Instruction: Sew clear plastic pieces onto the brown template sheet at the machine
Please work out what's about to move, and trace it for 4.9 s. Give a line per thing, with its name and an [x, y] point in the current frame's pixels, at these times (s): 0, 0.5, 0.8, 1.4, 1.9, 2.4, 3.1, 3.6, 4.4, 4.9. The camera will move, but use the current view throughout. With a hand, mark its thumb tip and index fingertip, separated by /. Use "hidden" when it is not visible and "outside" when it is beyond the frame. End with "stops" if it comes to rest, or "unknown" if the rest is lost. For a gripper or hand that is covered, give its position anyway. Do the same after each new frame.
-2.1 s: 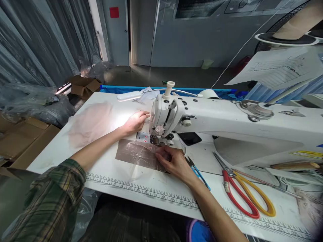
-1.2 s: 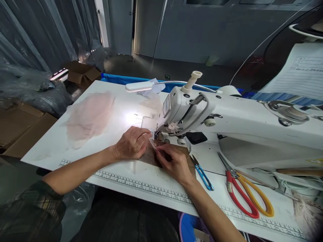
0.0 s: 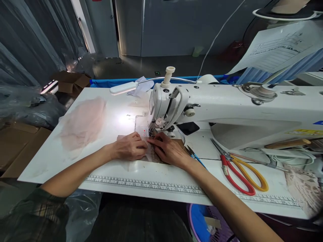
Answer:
left hand: [146, 155]/[145, 153] [147, 149]/[148, 150] [145, 153]/[145, 153] [145, 153]/[144, 153] [144, 153]/[144, 153] [145, 152]/[144, 152] [144, 152]/[143, 153] [146, 142]/[146, 137] [147, 143]/[147, 136] [147, 142]/[148, 134]
right hand: [156, 146]/[147, 140] [156, 145]/[148, 139] [155, 146]/[147, 141] [156, 147]/[148, 140] [157, 147]/[149, 143] [157, 146]/[148, 141] [157, 151]/[147, 148] [157, 151]/[147, 149] [156, 150]/[147, 148] [156, 148]/[148, 145]

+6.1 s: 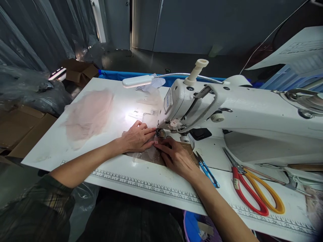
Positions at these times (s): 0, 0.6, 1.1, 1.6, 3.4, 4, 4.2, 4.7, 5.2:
sheer pale pink mesh piece: [148, 143] [149, 145] [150, 145] [151, 143] [151, 139] [146, 131] [146, 128] [144, 126] [144, 121]
left hand: [155, 142]/[155, 133] [155, 142]/[154, 135] [153, 147]/[154, 143] [155, 142]/[154, 136] [152, 149]/[152, 148] [152, 152]/[150, 150] [151, 153]/[151, 148] [154, 151]/[153, 142] [154, 146]/[155, 136]
right hand: [163, 149]/[154, 145] [163, 150]/[154, 145] [162, 151]/[154, 145] [161, 148]/[155, 139] [163, 147]/[156, 139] [164, 148]/[155, 142] [163, 147]/[156, 139] [163, 148]/[156, 141] [165, 144]/[158, 139]

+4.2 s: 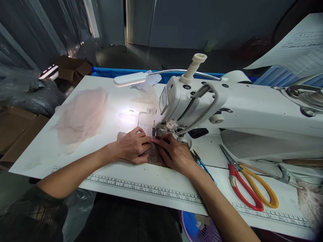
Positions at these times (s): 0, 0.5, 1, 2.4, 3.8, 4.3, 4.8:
sheer pale pink mesh piece: [142, 128] [140, 126] [139, 121] [143, 104] stops
sheer pale pink mesh piece: hidden hidden hidden hidden [82, 117] [117, 132] [144, 161]
left hand: [148, 154]/[148, 148] [150, 151]/[150, 142] [150, 147]/[151, 135] [152, 101]/[147, 103] [85, 116]/[87, 114] [121, 138]/[123, 138] [136, 143]/[138, 140]
right hand: [160, 147]/[152, 139] [160, 148]/[152, 141] [162, 144]/[155, 139] [170, 149]/[166, 141] unknown

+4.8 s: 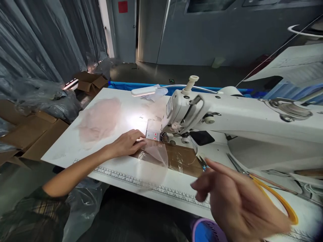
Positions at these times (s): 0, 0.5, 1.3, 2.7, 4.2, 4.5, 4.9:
sheer pale pink mesh piece: [152, 161] [157, 145] [147, 170] [177, 159] [148, 142] [150, 141] [150, 146]
left hand: [146, 144]/[147, 142] [159, 146]/[155, 143] [155, 153]/[149, 155] [160, 163]/[165, 155] [149, 124]/[151, 126] [159, 126]/[159, 127] [142, 159]/[140, 161]
right hand: [203, 169]/[190, 155] [166, 158]/[160, 147] [163, 167]/[157, 166] unknown

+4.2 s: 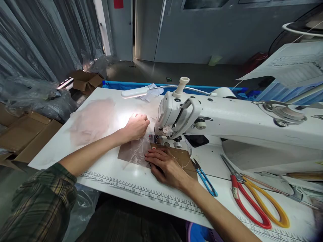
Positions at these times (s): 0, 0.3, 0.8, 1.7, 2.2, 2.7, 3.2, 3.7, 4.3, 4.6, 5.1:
sheer pale pink mesh piece: [141, 144] [144, 142] [142, 148] [144, 155] [144, 153] stops
left hand: [143, 125]/[144, 127] [153, 127]/[153, 128] [134, 163]/[132, 164] [142, 162]/[137, 165] [146, 166]/[143, 165] [146, 164]/[147, 163] [147, 165]/[148, 162] [146, 162]/[145, 163] [146, 164]/[145, 164] [146, 166]/[145, 165] [145, 170]/[148, 146]
right hand: [152, 164]/[142, 160] [153, 163]/[144, 158] [154, 163]/[144, 157] [158, 169]/[147, 164] [156, 153]/[150, 146] [159, 156]/[149, 150] [161, 156]/[151, 149] [162, 155]/[152, 147] [160, 162]/[150, 156] stops

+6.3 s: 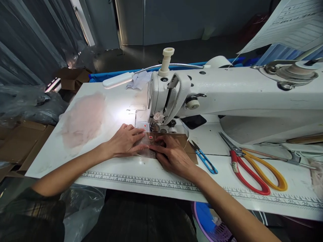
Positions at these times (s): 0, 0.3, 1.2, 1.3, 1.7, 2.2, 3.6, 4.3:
left hand: [148, 146]/[146, 135] [147, 136]/[148, 128] [148, 138]/[149, 127] [148, 137]/[149, 127] [147, 135]/[148, 126] [143, 150]/[141, 150] [143, 151]/[144, 152] [139, 158]/[144, 154]
right hand: [157, 151]/[147, 147] [157, 146]/[148, 142] [157, 145]/[149, 139] stops

